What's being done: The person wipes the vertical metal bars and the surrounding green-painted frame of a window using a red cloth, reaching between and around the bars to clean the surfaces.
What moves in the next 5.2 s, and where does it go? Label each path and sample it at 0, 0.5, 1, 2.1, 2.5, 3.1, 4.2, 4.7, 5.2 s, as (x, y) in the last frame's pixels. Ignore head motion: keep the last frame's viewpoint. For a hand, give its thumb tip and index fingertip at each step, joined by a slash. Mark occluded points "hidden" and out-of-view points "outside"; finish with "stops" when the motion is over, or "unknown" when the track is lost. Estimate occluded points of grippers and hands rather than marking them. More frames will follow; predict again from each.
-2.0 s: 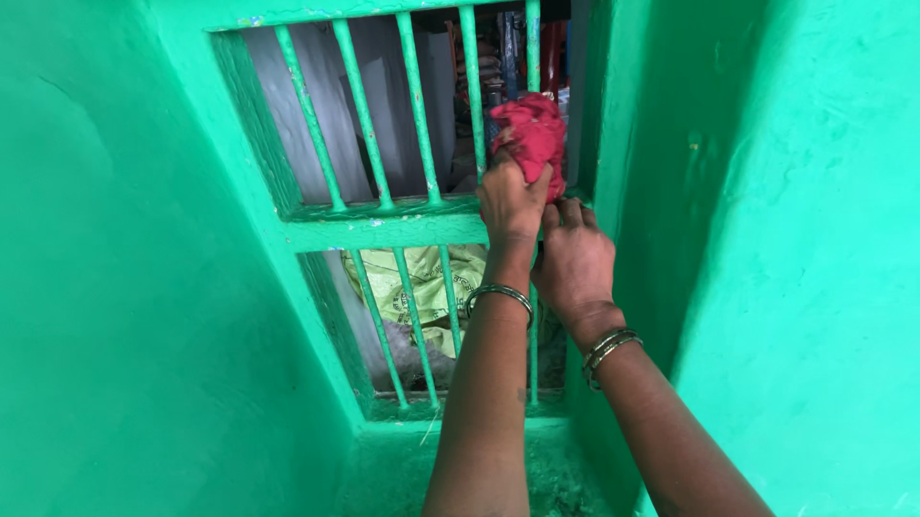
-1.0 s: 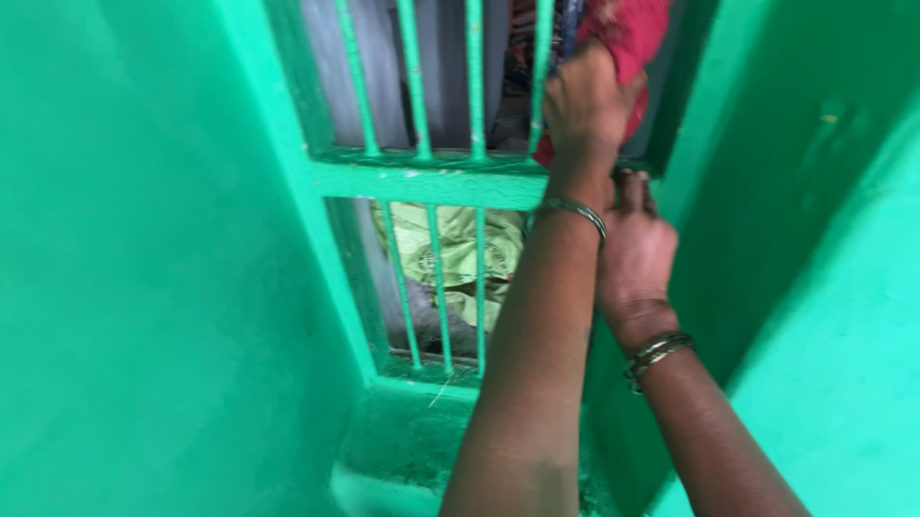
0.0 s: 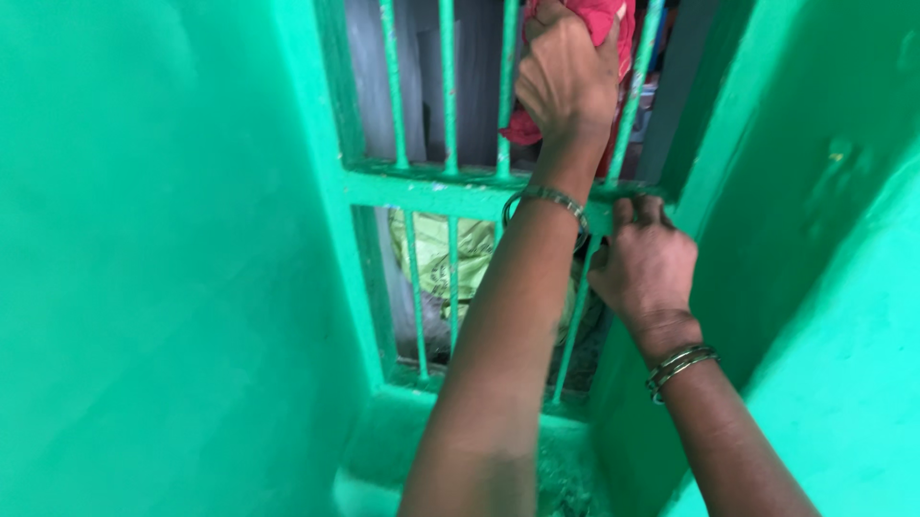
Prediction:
red cloth: (589, 26) (599, 51) (593, 105) (465, 57) (526, 1) (509, 100) (433, 66) (450, 65) (453, 68)
left hand: (613, 22)/(553, 18) (608, 84)/(565, 74) (599, 143)/(558, 133) (502, 80)/(441, 84) (544, 20)/(502, 18) (530, 102)/(529, 92) (461, 104)/(413, 101) (470, 57)/(468, 46) (464, 64)/(469, 60)
right hand: (609, 252)/(625, 215) (615, 230)/(627, 210) (627, 210)/(639, 208) (610, 158)/(666, 106) (597, 159)/(661, 98) (593, 177)/(653, 109) (590, 179)/(648, 107) (595, 186)/(654, 116) (588, 191)/(643, 123)

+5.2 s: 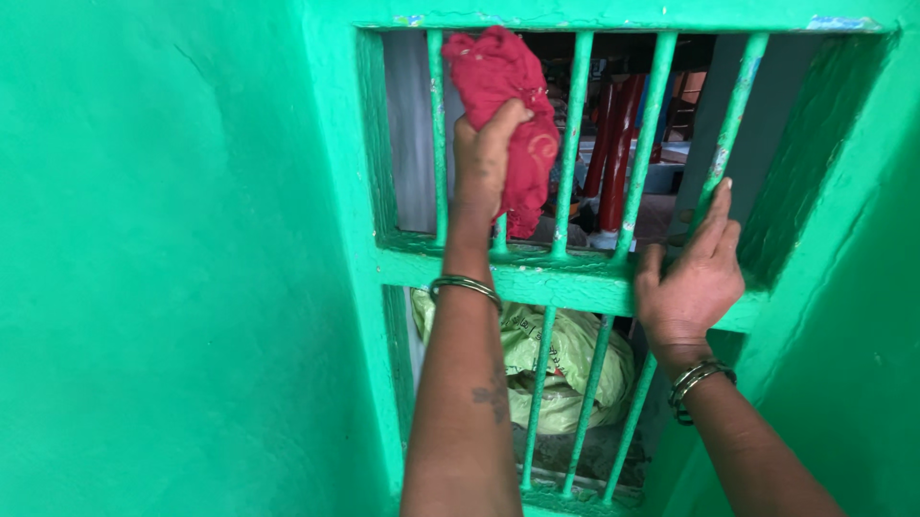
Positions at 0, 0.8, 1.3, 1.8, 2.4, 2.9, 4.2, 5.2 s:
red cloth: (506, 108) (527, 164) (439, 180) (412, 55) (428, 143) (447, 172) (391, 283) (454, 332)
left hand: (520, 104)/(524, 99) (543, 190)/(490, 179) (468, 188)/(414, 179) (455, 60)/(395, 58) (453, 145)/(436, 129) (474, 197)/(420, 174) (432, 298)/(354, 279) (473, 335)/(461, 318)
right hand: (657, 250)/(735, 179) (665, 246)/(738, 177) (658, 248)/(743, 174) (661, 252)/(748, 180) (659, 253)/(740, 187) (670, 259)/(745, 189) (512, 285)/(537, 224) (496, 302)/(513, 268)

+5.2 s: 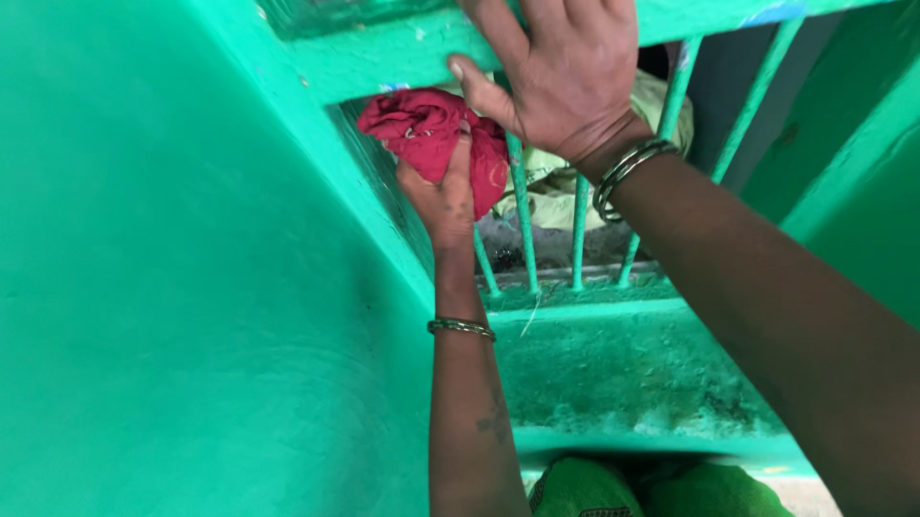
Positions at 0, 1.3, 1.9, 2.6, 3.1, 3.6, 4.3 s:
red cloth: (436, 139) (474, 221) (483, 236) (463, 236) (426, 128) (478, 230) (435, 98)
left hand: (462, 133)/(437, 117) (489, 224)/(466, 209) (500, 245)/(447, 222) (482, 237)/(431, 231) (471, 114)/(394, 105) (500, 239)/(432, 227) (539, 70)/(441, 57)
right hand: (463, 65)/outside (455, 39)/outside (445, 36)/outside (422, 28)/outside (407, 15)/outside (412, 30)/outside (505, 40)/outside

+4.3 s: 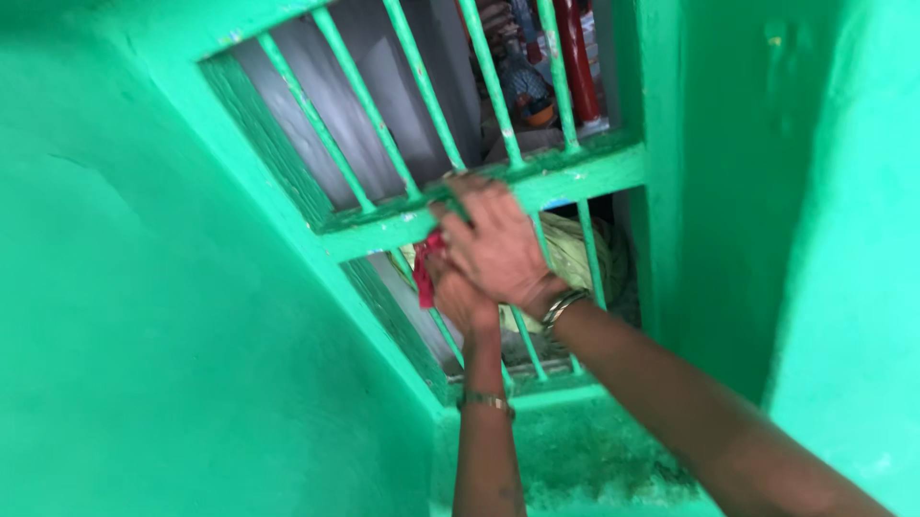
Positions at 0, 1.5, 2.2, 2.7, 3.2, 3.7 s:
red cloth: (428, 264) (483, 305) (502, 377) (486, 241) (492, 252) (526, 336)
left hand: (485, 248)/(431, 244) (488, 314)/(459, 300) (507, 379)/(488, 372) (502, 231)/(451, 237) (508, 247)/(485, 240) (540, 336)/(514, 328)
right hand: (448, 246)/(437, 203) (544, 210)/(557, 161) (542, 214)/(553, 165) (545, 210)/(558, 154) (543, 212)/(556, 157) (552, 211)/(560, 158)

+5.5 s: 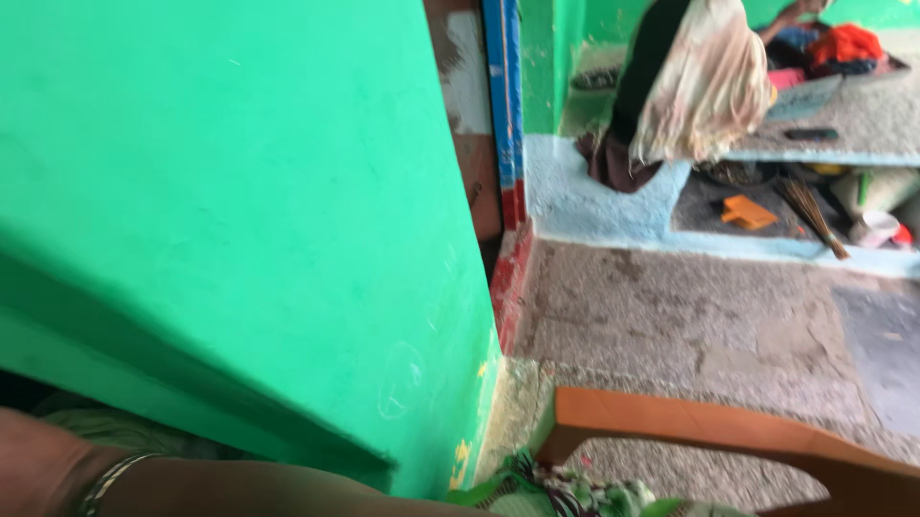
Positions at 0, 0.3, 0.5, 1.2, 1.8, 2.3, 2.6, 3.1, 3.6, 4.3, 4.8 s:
red cloth: hidden hidden outside outside outside outside outside outside outside (68, 488) (185, 479)
left hand: (343, 383)/(318, 389) (309, 410)/(287, 414) outside outside outside outside outside outside (156, 498)/outside (84, 479)/outside (207, 483)/outside

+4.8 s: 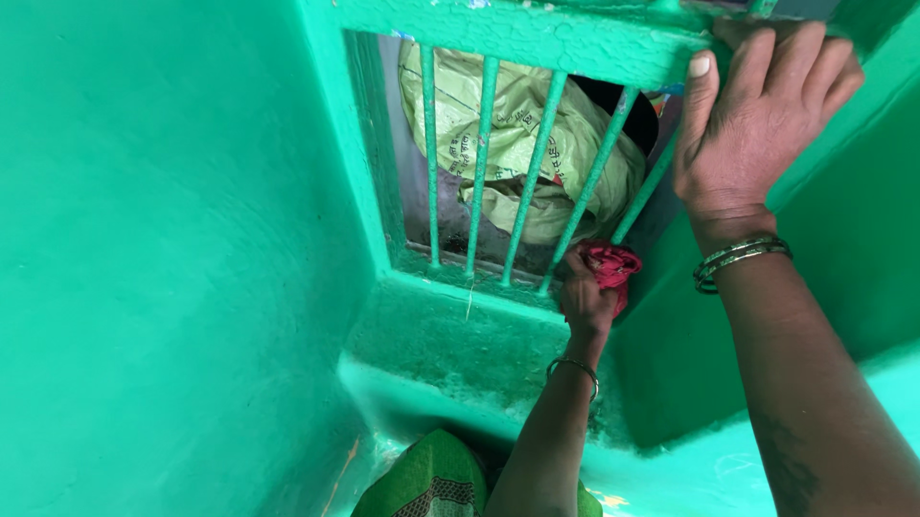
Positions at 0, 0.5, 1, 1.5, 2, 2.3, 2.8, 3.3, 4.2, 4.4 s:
red cloth: (608, 269) (595, 293) (548, 318) (411, 30) outside outside outside outside outside outside
left hand: (603, 284)/(581, 248) (595, 299)/(580, 286) (559, 319)/(528, 293) (434, 57)/(353, 30) outside outside outside outside outside outside
right hand: (712, 94)/(735, 75) (701, 79)/(738, 53) (690, 75)/(735, 60) (696, 83)/(739, 33) (711, 79)/(745, 22) (719, 39)/(731, 20) outside outside outside outside

